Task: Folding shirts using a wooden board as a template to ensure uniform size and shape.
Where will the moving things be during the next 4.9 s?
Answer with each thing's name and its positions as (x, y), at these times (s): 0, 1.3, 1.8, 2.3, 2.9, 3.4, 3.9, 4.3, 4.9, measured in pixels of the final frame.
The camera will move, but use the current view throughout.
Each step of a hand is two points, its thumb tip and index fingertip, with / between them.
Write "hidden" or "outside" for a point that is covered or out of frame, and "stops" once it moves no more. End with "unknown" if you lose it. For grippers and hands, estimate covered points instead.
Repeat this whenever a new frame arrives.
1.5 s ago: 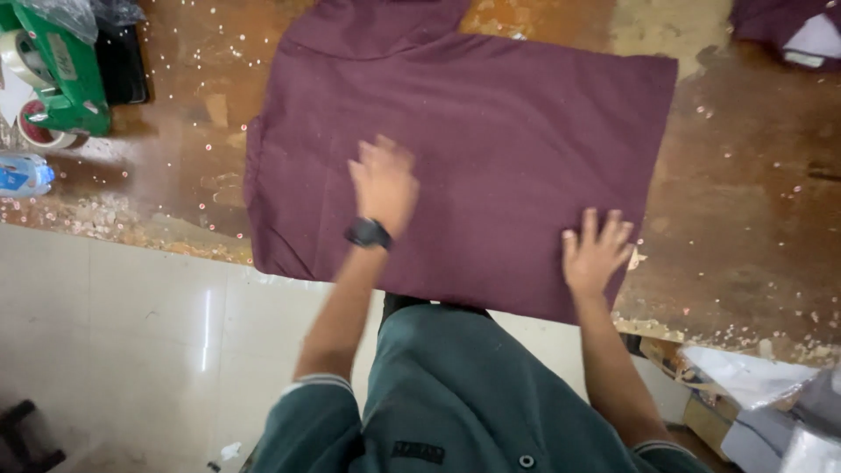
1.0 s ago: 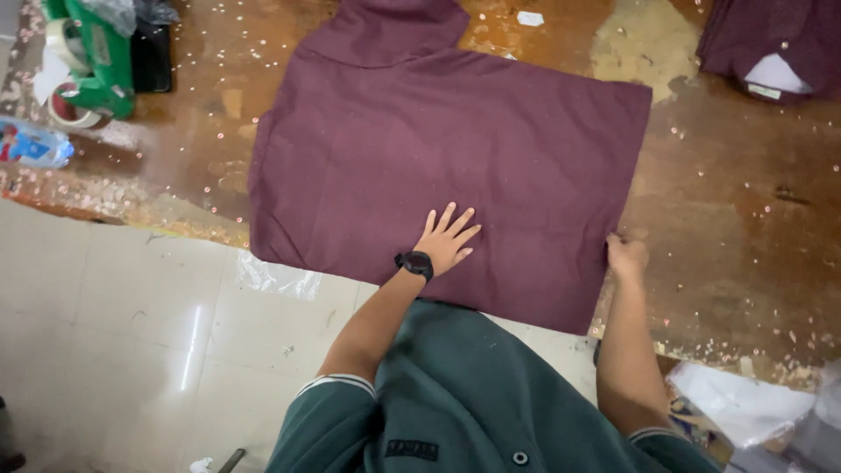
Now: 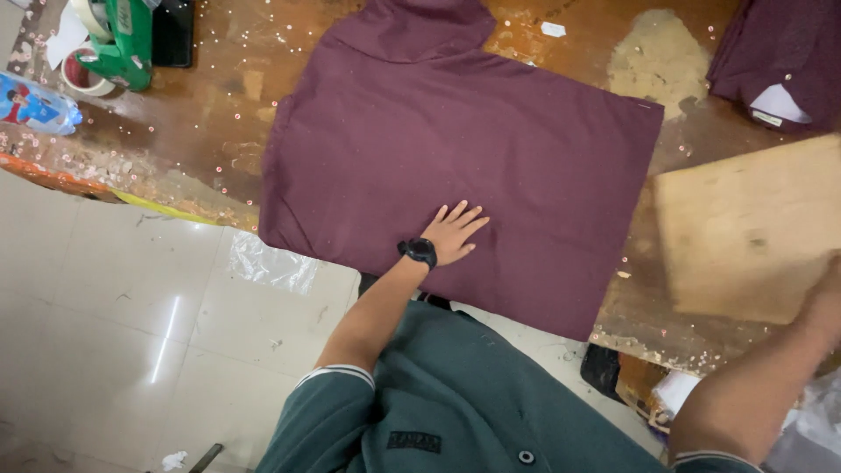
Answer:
maroon shirt: (453, 177) (447, 149) (469, 184) (450, 219) (471, 145) (475, 146) (477, 153) (481, 152) (478, 138)
wooden folding board: (752, 230) (333, 149) (325, 137) stops
left hand: (472, 245)/(486, 218) (236, 163)/(226, 143) (280, 246)/(278, 231) (253, 276)/(244, 274) (319, 131)/(305, 108) (381, 200)/(389, 178) (387, 208)/(395, 184) (395, 205)/(399, 182) (365, 42)/(360, 15)
right hand: (835, 252)/(819, 253) (446, 234)/(464, 221) (487, 295)/(478, 291) (530, 349)/(538, 342) (499, 236)/(521, 226) (377, 212)/(391, 186) (557, 257)/(582, 238) (597, 264)/(625, 254) (600, 148)/(612, 143)

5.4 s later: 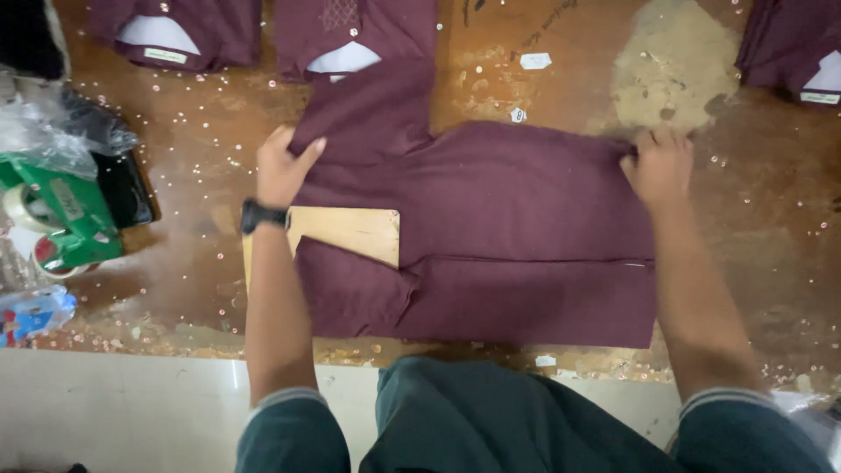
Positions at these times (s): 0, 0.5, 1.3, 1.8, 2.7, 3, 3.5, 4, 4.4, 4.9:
maroon shirt: (473, 230) (478, 287) (458, 303) (470, 287) (488, 308) (491, 305) (476, 292) (456, 304) (414, 298) (418, 304)
left hand: (322, 142)/(311, 141) (328, 329)/(308, 311) (382, 299)/(371, 276) (441, 297)/(430, 274) (656, 348)/(678, 329) (653, 351)/(670, 329) (639, 369)/(654, 339) (621, 346)/(611, 319) (473, 333)/(476, 325) (523, 369)/(490, 355)
right hand: (631, 159)/(638, 140) (645, 319)/(638, 301) (428, 275)/(424, 247) (677, 281)/(700, 258) (653, 277)/(663, 247) (654, 277)/(664, 247) (662, 255)/(675, 230) (621, 265)/(617, 236) (496, 280)/(478, 259) (553, 304)/(528, 304)

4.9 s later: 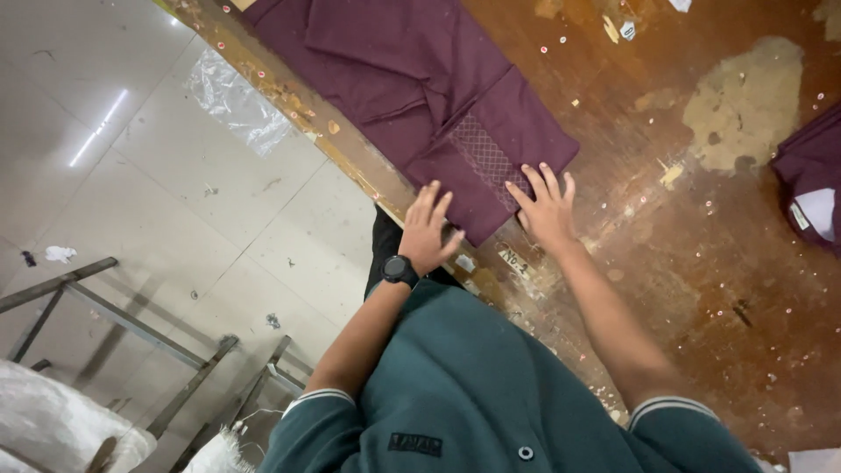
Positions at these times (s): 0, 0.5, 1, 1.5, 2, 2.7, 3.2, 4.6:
maroon shirt: (420, 99) (357, 20) outside outside (365, 73) (362, 75) (367, 72) (385, 86)
wooden folding board: outside outside outside outside (399, 171) (402, 171) (406, 174) (481, 269)
left hand: (462, 231)/(450, 192) (375, 120)/(369, 145) (251, 23)/(246, 29) (214, 65)/(202, 55) (304, 172)/(298, 151) (310, 152)/(309, 142) (319, 152)/(306, 139) (401, 95)/(406, 62)
right hand: (525, 204)/(509, 184) (387, 10)/(400, 6) outside outside (474, 101)/(473, 91) (445, 96)/(460, 80) (450, 97)/(463, 96) (504, 333)/(508, 326)

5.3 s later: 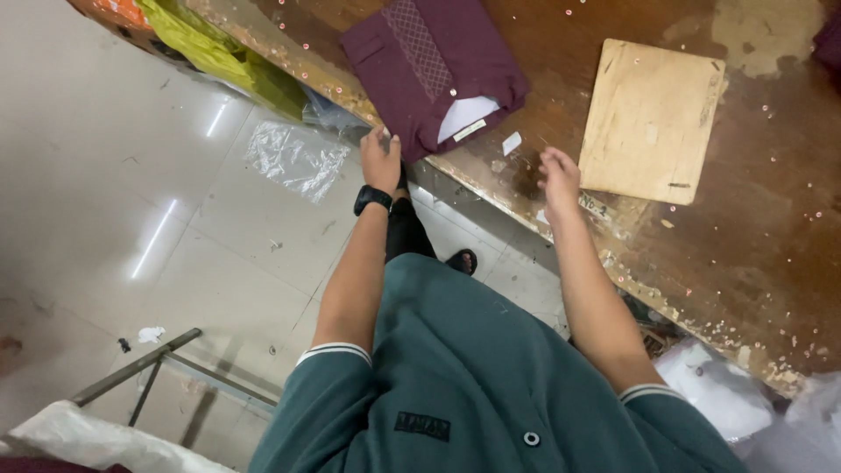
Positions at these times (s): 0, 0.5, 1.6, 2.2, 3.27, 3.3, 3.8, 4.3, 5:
maroon shirt: (434, 72) (437, 44) (525, 41) (743, 35) outside stops
left hand: (395, 136)/(381, 127) (386, 50)/(374, 51) (466, 20)/(465, 10) (680, 16)/(674, 7) outside outside (443, 181)/(433, 157) (256, 347)/(235, 339) outside
right hand: (544, 155)/(547, 149) (496, 55)/(520, 49) (559, 69)/(565, 69) (782, 71)/(805, 54) outside outside (450, 175)/(433, 152) (273, 304)/(258, 301) (70, 455)/(75, 448)

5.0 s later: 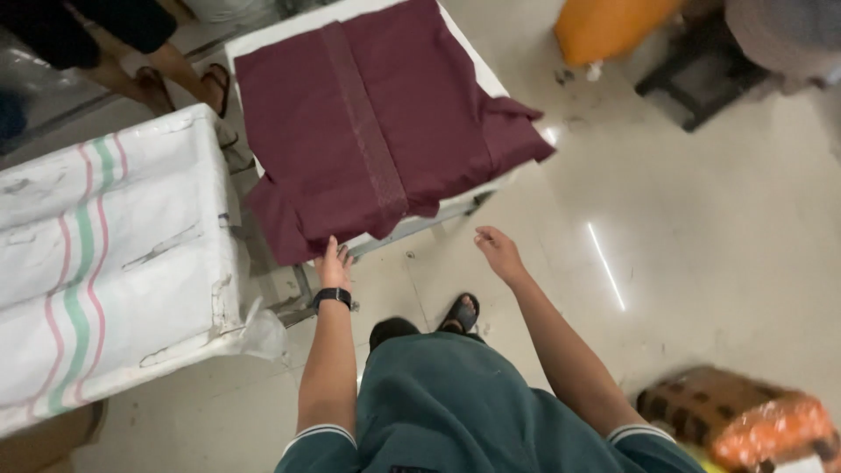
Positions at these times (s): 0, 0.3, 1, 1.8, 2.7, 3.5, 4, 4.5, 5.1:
maroon shirt: (374, 125) (366, 124) (456, 113) outside outside outside outside outside outside
left hand: (332, 235)/(323, 246) (305, 245)/(290, 253) (404, 75)/(419, 62) (642, 448)/(638, 448) outside outside outside outside outside
right hand: (477, 239)/(478, 230) (472, 176)/(479, 181) (637, 224)/(644, 224) outside outside outside outside outside outside

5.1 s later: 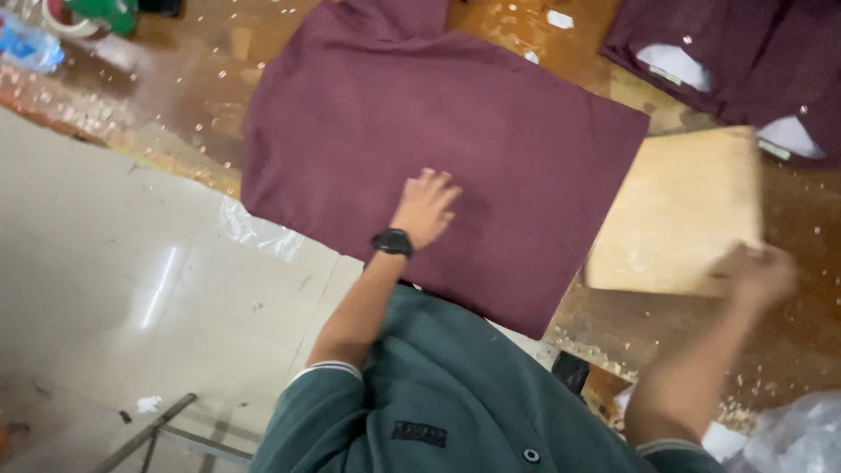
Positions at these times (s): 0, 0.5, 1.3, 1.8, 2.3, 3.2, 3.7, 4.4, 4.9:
wooden folding board: (677, 213) (524, 101) (323, 114) stops
maroon shirt: (440, 164) (380, 158) (406, 129) (443, 162) (415, 216) (440, 141) (451, 139) (465, 128) (438, 148)
left hand: (447, 215)/(456, 190) (261, 185)/(249, 163) (213, 130)/(204, 109) (270, 226)/(274, 211) (212, 243)/(207, 230) (362, 185)/(374, 163) (371, 184)/(380, 159) outside (298, 38)/(283, 8)
right hand: (742, 251)/(754, 249) (577, 113)/(581, 104) (387, 190)/(395, 173) (478, 319)/(462, 300) (504, 352)/(511, 340) (376, 212)/(389, 190) (479, 232)/(490, 208) (575, 103)/(588, 75) (578, 186)/(585, 171)

